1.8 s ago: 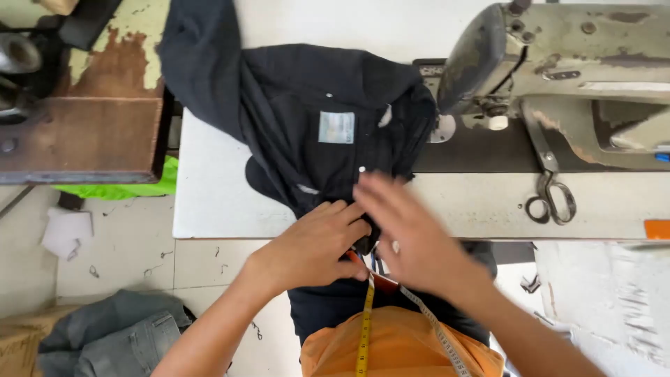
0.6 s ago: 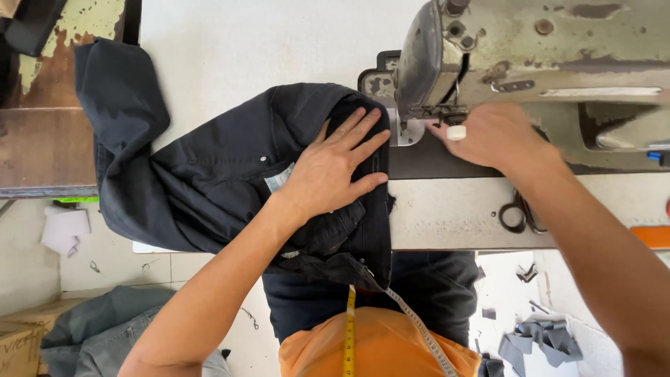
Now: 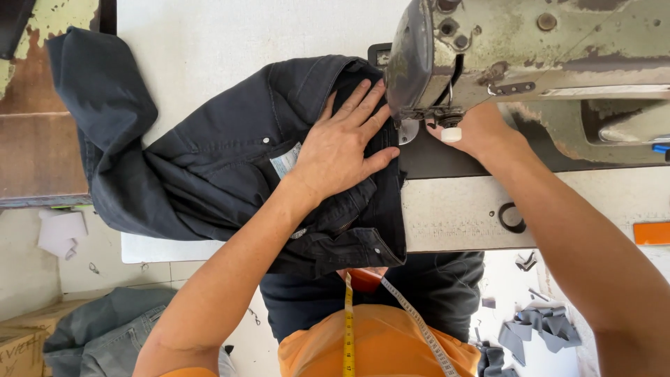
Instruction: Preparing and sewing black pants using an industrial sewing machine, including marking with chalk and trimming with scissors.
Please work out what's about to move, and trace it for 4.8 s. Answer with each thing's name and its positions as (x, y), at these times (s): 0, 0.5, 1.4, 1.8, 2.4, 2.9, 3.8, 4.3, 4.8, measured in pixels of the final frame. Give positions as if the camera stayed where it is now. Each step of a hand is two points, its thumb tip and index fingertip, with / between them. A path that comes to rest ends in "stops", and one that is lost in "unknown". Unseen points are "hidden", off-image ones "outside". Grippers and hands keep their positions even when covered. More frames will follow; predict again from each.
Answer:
black pants: (262, 162) (259, 163) (253, 164) (246, 179) (263, 207) (268, 209) (255, 198) stops
left hand: (400, 151)/(391, 109) (402, 149)/(390, 105) (371, 122)/(344, 112) (354, 144)/(351, 118) (400, 157)/(380, 166) (378, 167)/(372, 161) (394, 246)/(387, 247) (396, 242)/(390, 242) (402, 247)/(395, 247)
right hand: (436, 132)/(466, 149) (441, 123)/(466, 140) (339, 355)/(332, 350) (372, 283)/(361, 299) (366, 297)/(392, 332) (375, 297)/(389, 337) (392, 166)/(389, 168) (385, 173)/(387, 176) (395, 170)/(394, 174)

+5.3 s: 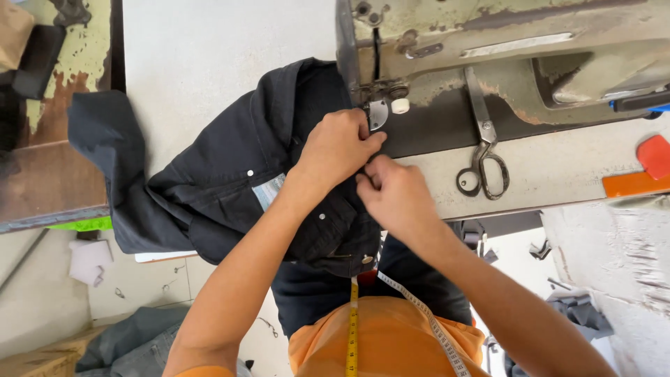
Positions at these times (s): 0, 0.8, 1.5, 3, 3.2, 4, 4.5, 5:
left hand: (379, 138)/(362, 144) (363, 139)/(361, 140) (361, 151)/(360, 137) (366, 161)/(367, 140) (364, 141)/(362, 134) (367, 224)/(366, 217) (374, 226)/(371, 223) (362, 168)/(360, 150)
right hand: (359, 180)/(369, 181) (362, 194)/(365, 193) (366, 195)/(367, 196) (374, 206)/(372, 190) (372, 204)/(371, 188) (381, 131)/(380, 145) (369, 144)/(375, 162) (366, 196)/(369, 171)

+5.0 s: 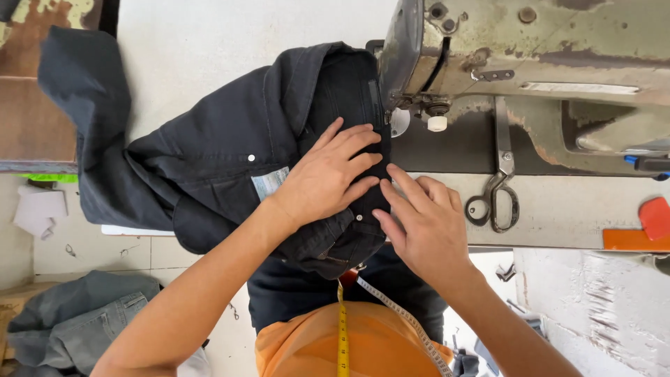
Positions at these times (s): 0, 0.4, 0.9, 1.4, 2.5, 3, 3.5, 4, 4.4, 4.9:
black pants: (249, 162) (248, 149) (247, 134) (247, 127) (241, 108) (241, 104) (246, 87) (187, 135) (171, 145) (174, 153)
large metal scissors: (504, 170) (504, 170) (504, 170) (504, 170) (504, 170) (504, 170) (504, 170) (499, 177) (491, 200) (350, 232)
left hand: (378, 179)/(378, 159) (378, 170)/(375, 150) (378, 150)/(375, 133) (384, 167)/(376, 117) (382, 133)/(377, 95) (383, 127)/(381, 83) (381, 125)/(379, 48) (300, 129)/(286, 105) (281, 126)/(272, 125) (292, 140)/(281, 136)
right hand: (377, 210)/(384, 184) (374, 197)/(384, 172) (377, 179)/(383, 156) (395, 195)/(388, 179) unknown

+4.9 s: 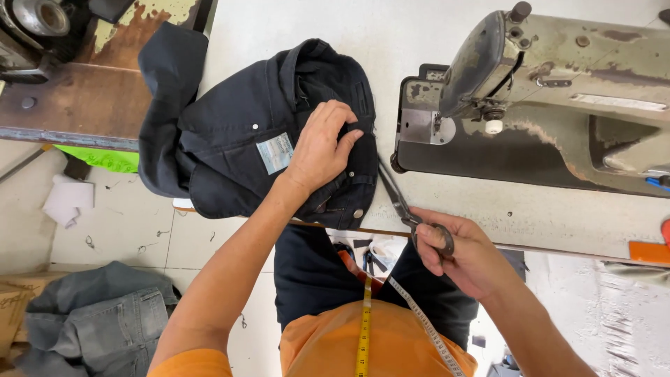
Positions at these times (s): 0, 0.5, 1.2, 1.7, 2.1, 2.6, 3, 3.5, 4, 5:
black pants: (260, 134) (254, 158) (259, 167) (260, 168) (257, 169) (268, 161) (322, 152) (329, 155) (332, 155) (322, 157)
large metal scissors: (408, 215) (448, 237) (444, 238) (428, 215) (543, 180) (571, 174) stops
left hand: (361, 133)/(353, 128) (369, 191)/(362, 151) (368, 152)/(356, 164) (376, 157)/(367, 170) (450, 303)/(456, 297) (382, 162)/(388, 124) (439, 148)/(432, 105) (448, 148)/(442, 103) (416, 197)/(418, 171) (420, 175)/(411, 176)
right hand: (421, 225)/(407, 210) (467, 258)/(448, 231) (481, 255)/(433, 233) (445, 232)/(426, 207) (539, 216)/(546, 183) (332, 259)/(321, 254) (407, 254)/(414, 279) (416, 251)/(422, 277) (439, 256)/(438, 265) (444, 169)/(443, 168)

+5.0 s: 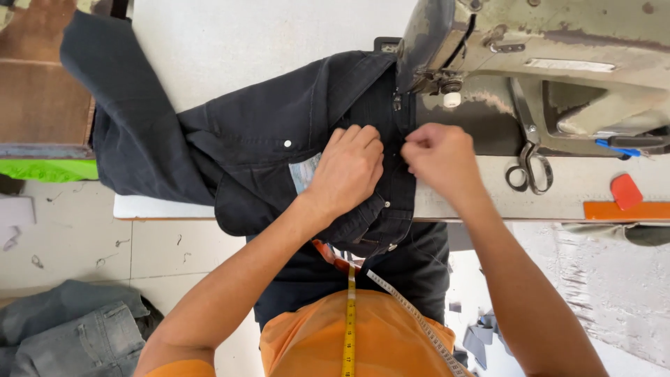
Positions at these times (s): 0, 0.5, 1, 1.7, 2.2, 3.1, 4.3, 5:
black pants: (277, 147) (287, 145) (290, 148) (292, 158) (276, 138) (275, 137) (285, 160) (281, 146)
left hand: (385, 157)/(377, 158) (394, 148)/(393, 150) (394, 164)/(397, 147) (336, 204)/(373, 162) (374, 142)/(373, 136) (367, 137)/(360, 138) (407, 177)/(395, 179) (398, 136)/(400, 96)
right hand: (409, 148)/(409, 147) (410, 144)/(409, 146) (389, 244)/(377, 250) (354, 260)/(355, 252) (283, 230)/(277, 206) (377, 132)/(387, 138) (400, 263)/(394, 266) (409, 112)/(407, 109)

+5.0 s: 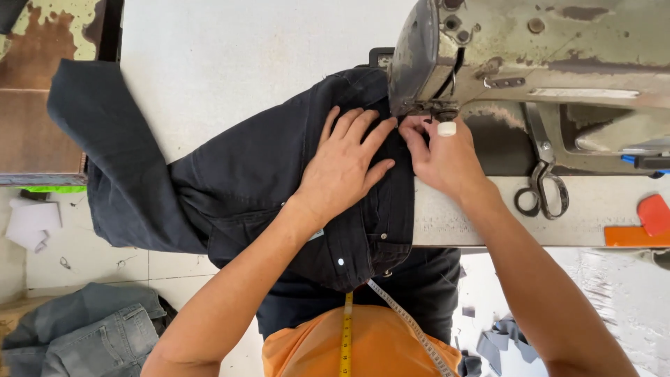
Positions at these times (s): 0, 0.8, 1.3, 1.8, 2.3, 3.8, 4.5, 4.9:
black pants: (267, 178) (269, 175) (270, 176) (271, 174) (269, 182) (270, 183) (268, 179) (271, 162)
left hand: (393, 162)/(393, 120) (404, 162)/(390, 120) (402, 162)/(390, 120) (401, 160)/(389, 114) (394, 270)/(410, 242) (422, 274)/(406, 268) (382, 181)/(387, 166) (381, 159)/(386, 147)
right hand: (406, 132)/(405, 129) (408, 151)/(409, 118) (406, 154)/(413, 120) (576, 164)/(569, 156) (419, 175)/(397, 159) (399, 201)/(392, 172) (389, 207)/(397, 171) (392, 189)/(400, 154)

